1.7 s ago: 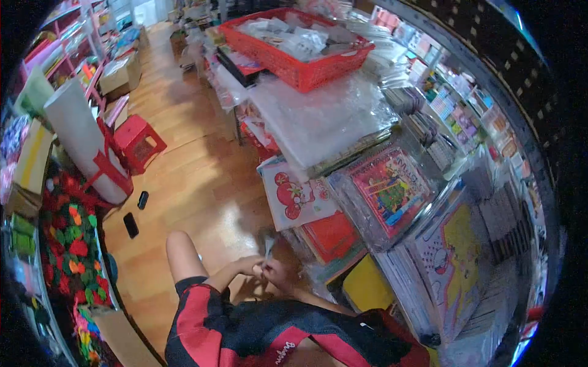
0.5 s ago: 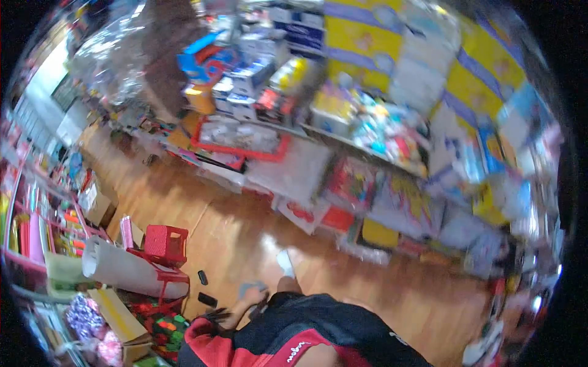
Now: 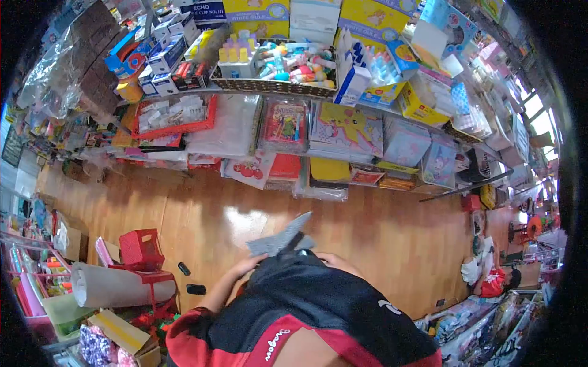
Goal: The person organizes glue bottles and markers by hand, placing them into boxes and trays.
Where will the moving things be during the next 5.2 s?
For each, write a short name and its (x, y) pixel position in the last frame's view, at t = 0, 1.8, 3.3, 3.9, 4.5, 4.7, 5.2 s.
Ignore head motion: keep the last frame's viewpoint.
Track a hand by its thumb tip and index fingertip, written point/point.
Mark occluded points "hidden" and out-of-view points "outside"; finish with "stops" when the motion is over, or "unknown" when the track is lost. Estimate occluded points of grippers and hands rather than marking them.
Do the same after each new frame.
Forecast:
gray cleaning cloth: (281, 239) hidden (362, 126) (277, 133) (227, 167) (214, 181) (255, 190)
clear glue tube with pink cap: hidden hidden (304, 25) (303, 155) (242, 188) (232, 194) (248, 194)

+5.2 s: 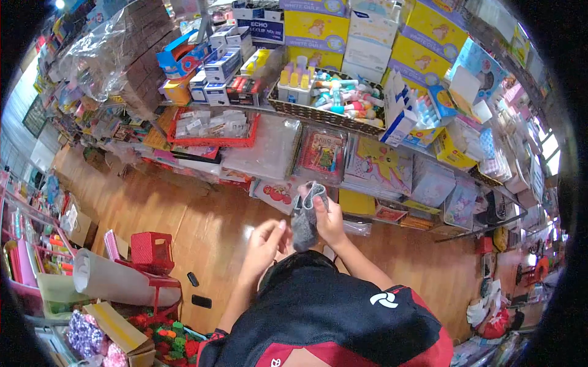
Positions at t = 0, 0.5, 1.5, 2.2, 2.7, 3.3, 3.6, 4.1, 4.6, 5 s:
gray cleaning cloth: (307, 216) (328, 199) (328, 202) (322, 150) (302, 132) (296, 124) (299, 125) (312, 133) (349, 145) (358, 151)
clear glue tube with pink cap: (300, 218) (316, 220) (329, 209) (289, 144) (237, 88) (288, 50) (292, 61) (289, 58) stops
clear glue tube with yellow cap: hidden hidden hidden (359, 83) (359, 83) (359, 83) (359, 83) (359, 83) (362, 84) (350, 59)
left hand: (286, 225)/(291, 233) (294, 217)/(295, 210) (320, 232)/(329, 221) (282, 134)/(279, 130) (223, 74)/(217, 75) (287, 35)/(285, 34) (292, 48)/(292, 46) (328, 48)/(328, 43) (348, 77)/(348, 70) (339, 58)/(335, 51)
right hand: (315, 198)/(305, 198) (343, 192)/(340, 193) (338, 190)/(335, 193) (318, 148)/(317, 131) (305, 141)/(299, 120) (298, 129)/(298, 116) (301, 130)/(299, 117) (313, 138)/(313, 127) (349, 148)/(351, 133) (361, 149)/(357, 137)

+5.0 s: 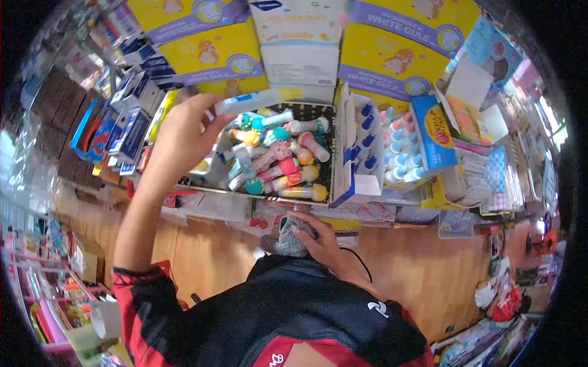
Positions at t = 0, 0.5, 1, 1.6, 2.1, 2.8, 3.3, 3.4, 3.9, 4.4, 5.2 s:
gray cleaning cloth: (290, 238) (254, 231) (247, 317) (275, 334) (300, 305) (335, 260) (405, 261) hidden hidden hidden (388, 249)
clear glue tube with yellow cap: (255, 100) (261, 259) (266, 314) (270, 309) (286, 308) (275, 252) (150, 118) (158, 109) (177, 111) (180, 110) hidden
left hand: (224, 119)/(222, 102) (237, 288)/(250, 289) (241, 329)/(263, 340) (246, 341)/(248, 339) (275, 325)/(271, 318) (234, 261)/(242, 256) (120, 125)/(122, 119) (132, 108)/(135, 103) (169, 106)/(172, 102) (175, 107)/(176, 101) (335, 136)/(330, 120)
right hand: (295, 233)/(291, 215) (291, 244)/(284, 220) (264, 317)/(259, 303) (267, 335)/(272, 321) (304, 300)/(304, 286) (333, 263)/(329, 235) (404, 248)/(402, 242) (394, 259)/(393, 253) (347, 300)/(347, 295) (345, 301)/(343, 297) (397, 246)/(393, 243)

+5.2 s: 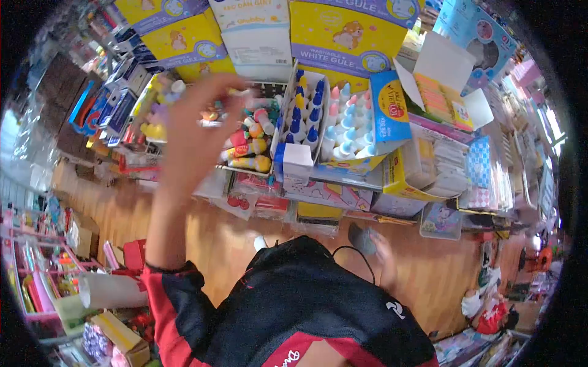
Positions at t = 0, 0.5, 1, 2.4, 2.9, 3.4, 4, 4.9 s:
gray cleaning cloth: (362, 239) (354, 224) (375, 227) (350, 251) (364, 232) (348, 245) (368, 235) (390, 236)
white glue bottle with blue cap: hidden hidden (305, 68) (352, 225) (322, 243) (328, 273) (358, 238) (369, 259)
left hand: (237, 99)/(235, 86) (309, 117)/(311, 105) (283, 47)/(275, 40) (356, 215)/(346, 220) (338, 220)/(336, 223) (339, 233)/(351, 242) (346, 249)/(351, 232) (358, 267)/(364, 247)
right hand: (371, 237)/(368, 235) (365, 223)/(364, 216) (396, 228)/(389, 220) (364, 231)/(358, 222) (394, 210)/(383, 209) (343, 240)/(345, 236) (377, 210)/(373, 221) (393, 221)/(387, 232)

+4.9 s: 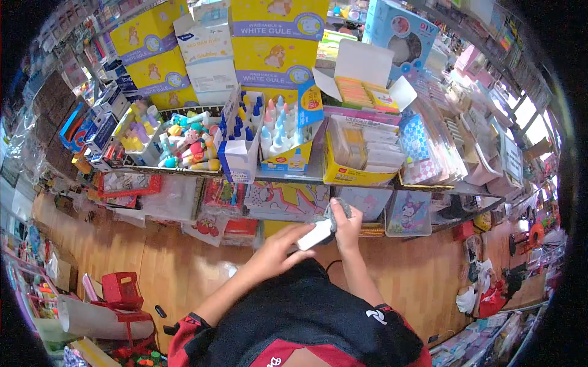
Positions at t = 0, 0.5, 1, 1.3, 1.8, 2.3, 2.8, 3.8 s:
gray cleaning cloth: (334, 217) (330, 223) (339, 220) (332, 231) (344, 223) (316, 232) (346, 239) (339, 230)
white glue bottle with blue cap: (314, 236) (308, 236) (311, 236) (313, 242) (321, 249) (304, 242) (217, 147) hidden
left hand: (304, 244)/(307, 224) (302, 249)/(300, 234) (301, 237)/(300, 226) (306, 251)/(306, 243) (315, 248)/(315, 232) (297, 254)/(293, 244) (225, 162)/(216, 142) (265, 115)/(252, 100)
right hand: (333, 201)/(331, 213) (328, 211)/(328, 223) (335, 209)/(333, 220) (329, 219)/(331, 231) (352, 220)/(353, 230) (313, 225)/(313, 233) (364, 217)/(357, 219) (353, 208)/(348, 209)

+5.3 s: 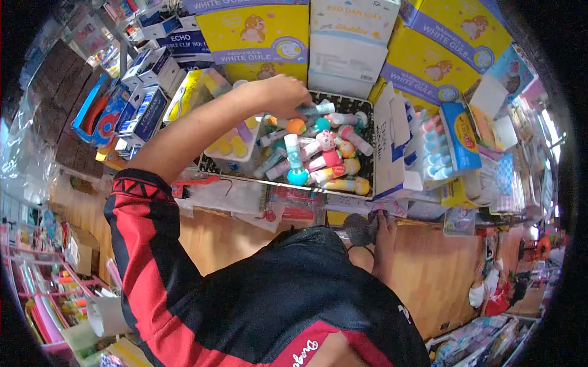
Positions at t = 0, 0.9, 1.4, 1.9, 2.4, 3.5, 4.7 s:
gray cleaning cloth: (361, 228) (329, 174) (326, 193) (332, 180) (353, 197) (319, 198) (291, 214)
glue stick with round teal cap: hidden (312, 218) (312, 212) (307, 186) (296, 174) (307, 225) (275, 202)
left hand: (298, 118)/(301, 106) (306, 209)/(309, 205) (308, 215)/(314, 222) (307, 202)/(299, 175) (279, 175)/(279, 148) (315, 232)/(316, 228) (282, 211)/(282, 196)
right hand: (380, 213)/(377, 212) (344, 191)/(353, 175) (343, 187)/(353, 176) (333, 164)/(343, 149) (370, 182)/(373, 170) (332, 187)/(331, 182) (284, 207)/(295, 175)

